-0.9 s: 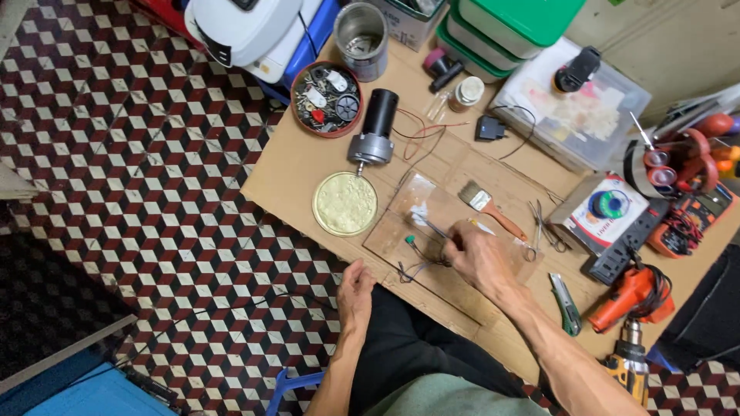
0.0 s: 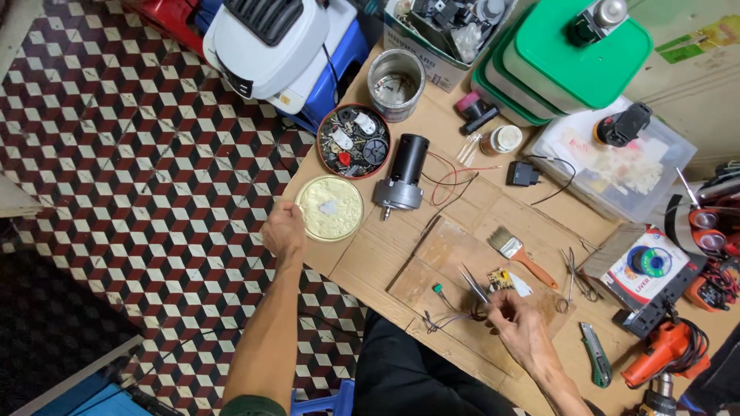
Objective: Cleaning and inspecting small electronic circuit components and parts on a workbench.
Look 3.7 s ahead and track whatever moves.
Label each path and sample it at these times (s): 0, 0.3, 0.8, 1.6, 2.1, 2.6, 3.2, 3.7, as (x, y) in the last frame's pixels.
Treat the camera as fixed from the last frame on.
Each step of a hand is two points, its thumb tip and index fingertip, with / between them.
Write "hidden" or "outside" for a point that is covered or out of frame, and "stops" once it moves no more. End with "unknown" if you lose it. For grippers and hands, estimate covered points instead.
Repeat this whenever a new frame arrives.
metal tweezers: (475, 284) (543, 307) (538, 323) (541, 320) (536, 324) (550, 355) (522, 343) (516, 337)
small yellow circuit board with wires and green knob: (497, 281) (497, 281) (502, 302) (502, 303) (529, 327) stops
white tissue sheet: (519, 284) (519, 284) (519, 284) (519, 284) (519, 284) (507, 326) (513, 319) (518, 327)
left hand: (296, 208)/(293, 209) (325, 228)/(312, 215) (492, 343)/(490, 330) (484, 327)/(477, 316) (514, 363)/(505, 350) (494, 335)/(492, 333) (486, 327)/(482, 322) (496, 339)/(493, 334)
right hand: (489, 310)/(491, 310) (551, 338)/(554, 335) (522, 328)/(523, 338) (534, 333)/(531, 336) (520, 338)/(521, 345) (544, 363)/(542, 359) (535, 357)/(531, 349) (531, 349)/(530, 346)

